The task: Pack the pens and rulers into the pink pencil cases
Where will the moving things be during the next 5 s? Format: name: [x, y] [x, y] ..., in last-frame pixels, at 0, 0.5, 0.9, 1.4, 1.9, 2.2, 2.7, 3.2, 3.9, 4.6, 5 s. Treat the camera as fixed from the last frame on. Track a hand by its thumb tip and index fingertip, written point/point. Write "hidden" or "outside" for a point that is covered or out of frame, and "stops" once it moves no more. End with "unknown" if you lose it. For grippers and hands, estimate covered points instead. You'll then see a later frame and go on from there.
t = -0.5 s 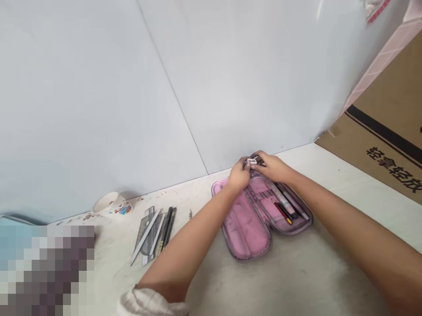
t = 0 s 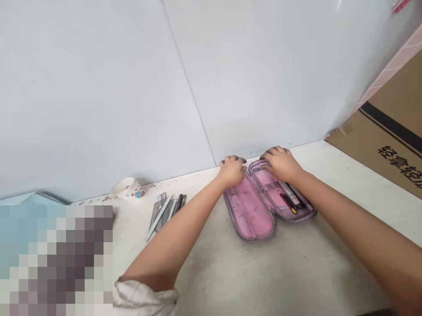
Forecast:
pink pencil case with embossed rabbit: [267, 198] [266, 205] [266, 205] [260, 189] [267, 201] [266, 205] stops
small white eraser: [261, 162] [264, 171] stops
short pencil: [200, 213] [201, 216] [212, 215] [286, 188] hidden hidden hidden hidden hidden hidden hidden
black pen: [183, 202] [183, 202] [183, 202] [183, 202] [183, 202] [183, 202] [195, 220] [202, 226] [206, 214] [215, 212] [212, 219]
left hand: [245, 167]/[245, 163] [194, 214]/[199, 208] [204, 214]/[205, 217] [286, 205]/[282, 195] [260, 229]/[259, 215] [182, 231]/[188, 220] [173, 236]/[177, 227] [191, 237]/[196, 231] [201, 231]/[207, 215] [197, 226]/[205, 222] [202, 228]/[210, 220]
right hand: [262, 166]/[261, 161] [198, 219]/[205, 209] [211, 221]/[214, 215] [293, 200]/[295, 198] [290, 208]/[296, 206] [241, 222]/[246, 219] [187, 220]/[200, 212] [208, 229]/[205, 227] [213, 225]/[214, 219] [231, 215]/[222, 209] [218, 225]/[213, 222]

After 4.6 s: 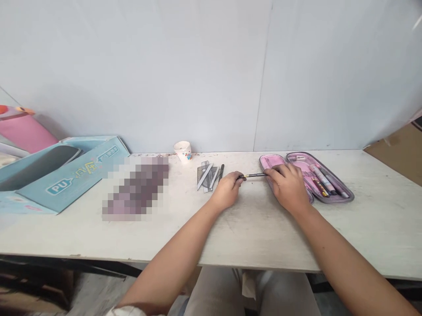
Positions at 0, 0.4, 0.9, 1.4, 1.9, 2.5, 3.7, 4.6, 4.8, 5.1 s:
black pen: [256, 176] [253, 181] [315, 158] [307, 169] [311, 178] stops
black pen with yellow label: [220, 174] [220, 174] [220, 174] [220, 174] [227, 174] [304, 156] [316, 184] stops
long clear gray set square: [204, 176] [204, 176] [204, 176] [204, 176] [204, 176] [204, 176] [205, 177] [226, 162] [257, 158] [273, 170]
left hand: [242, 180]/[246, 181] [244, 183]/[250, 180] [296, 180]/[296, 169] [251, 176]/[249, 168] [225, 180]/[221, 179] [299, 185]/[299, 179] [201, 174]/[202, 169] [231, 180]/[230, 162] [265, 180]/[263, 160] [285, 178]/[284, 174]
right hand: [273, 178]/[264, 173] [262, 181]/[255, 181] [323, 171]/[318, 162] [314, 177]/[309, 172] [281, 183]/[276, 178] [304, 168]/[302, 170] [235, 180]/[233, 175] [239, 175]/[235, 170] [270, 173]/[265, 163] [284, 179]/[280, 174]

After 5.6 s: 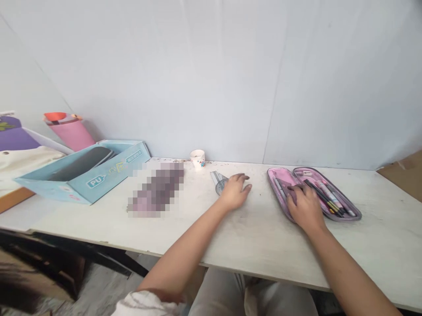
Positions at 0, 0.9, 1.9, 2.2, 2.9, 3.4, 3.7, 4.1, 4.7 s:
clear gray protractor: [222, 186] [226, 186] [287, 192] [281, 190] stops
clear straight ruler: [215, 179] [215, 179] [222, 174] [219, 181] [226, 173] [305, 178] [301, 181] [284, 185] [277, 205]
left hand: [251, 187]/[250, 180] [231, 185]/[232, 188] [238, 188]/[230, 181] [221, 190]/[209, 188] [219, 184]/[221, 187] [297, 202]/[294, 195] [294, 205]/[293, 192] [283, 207]/[286, 200] [213, 174]/[216, 174]
right hand: [288, 196]/[288, 189] [233, 199]/[233, 197] [288, 197]/[286, 190] [243, 195]/[241, 187] [239, 192]/[237, 187] [304, 190]/[304, 181] [303, 191]/[301, 183] [293, 198]/[290, 199] [229, 188]/[234, 187]

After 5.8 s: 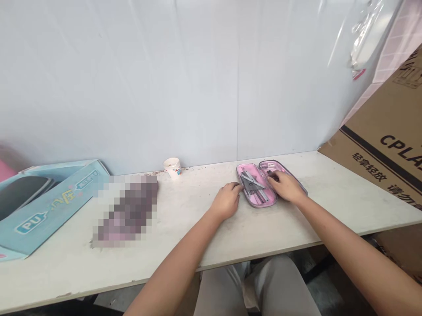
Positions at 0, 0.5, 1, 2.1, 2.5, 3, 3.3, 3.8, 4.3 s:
pink pencil case with embossed rabbit: [270, 182] [257, 189] [242, 189] [241, 176] [242, 176] [251, 187] [254, 191] [253, 191] [234, 183]
left hand: [240, 196]/[246, 189] [242, 208]/[251, 204] [261, 211]/[257, 195] [250, 161]/[239, 164] [255, 161]/[241, 165] [279, 180]/[259, 176] [277, 181]/[264, 181] [249, 178]/[248, 183] [204, 165]/[214, 165]
right hand: [269, 177]/[268, 178] [287, 180]/[287, 182] [265, 168]/[260, 170] [259, 181]/[258, 187] [273, 172]/[272, 181] [278, 165]/[280, 170] [270, 173]/[273, 177] [263, 174]/[264, 175] [251, 183]/[250, 174]

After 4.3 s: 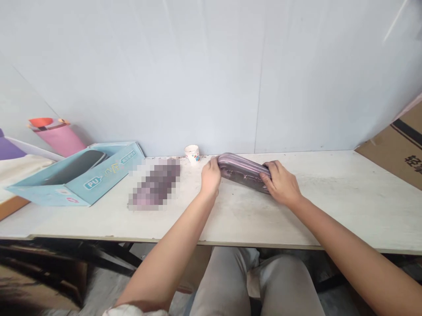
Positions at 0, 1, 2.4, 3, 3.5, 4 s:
pink pencil case with embossed rabbit: [245, 173] [268, 177] [145, 180] [250, 153] [285, 144] [262, 168]
left hand: [217, 151]/[227, 152] [260, 172]/[252, 165] [148, 168]/[158, 172] [250, 136]/[243, 146] [262, 142]/[273, 143] [264, 154]/[259, 162]
right hand: [261, 173]/[263, 165] [272, 180]/[270, 181] [162, 156]/[162, 159] [283, 121]/[278, 126] [296, 179]/[294, 186] [272, 165]/[269, 156]

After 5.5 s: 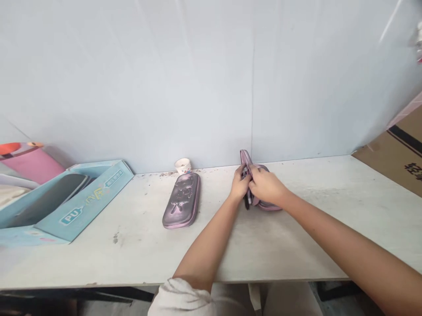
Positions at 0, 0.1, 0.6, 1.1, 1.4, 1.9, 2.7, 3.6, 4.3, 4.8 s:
pink pencil case with embossed rabbit: [256, 183] [251, 183] [258, 175] [298, 155] [294, 164] [259, 162] [260, 160] [304, 193] [284, 177] [259, 179]
thick pale pink pen: hidden hidden hidden [232, 185] [232, 185] [232, 185] [232, 185] [232, 185] [225, 174] [224, 166]
left hand: [250, 174]/[247, 162] [242, 178]/[240, 167] [229, 180]/[230, 176] unknown
right hand: [253, 181]/[250, 166] [242, 186]/[240, 171] [271, 176]/[267, 164] [347, 157]/[341, 146] [322, 167]/[307, 163] [271, 186]/[268, 197] [287, 188]/[288, 199] [308, 183]/[313, 171] [285, 168]/[290, 164] [235, 186]/[239, 194]

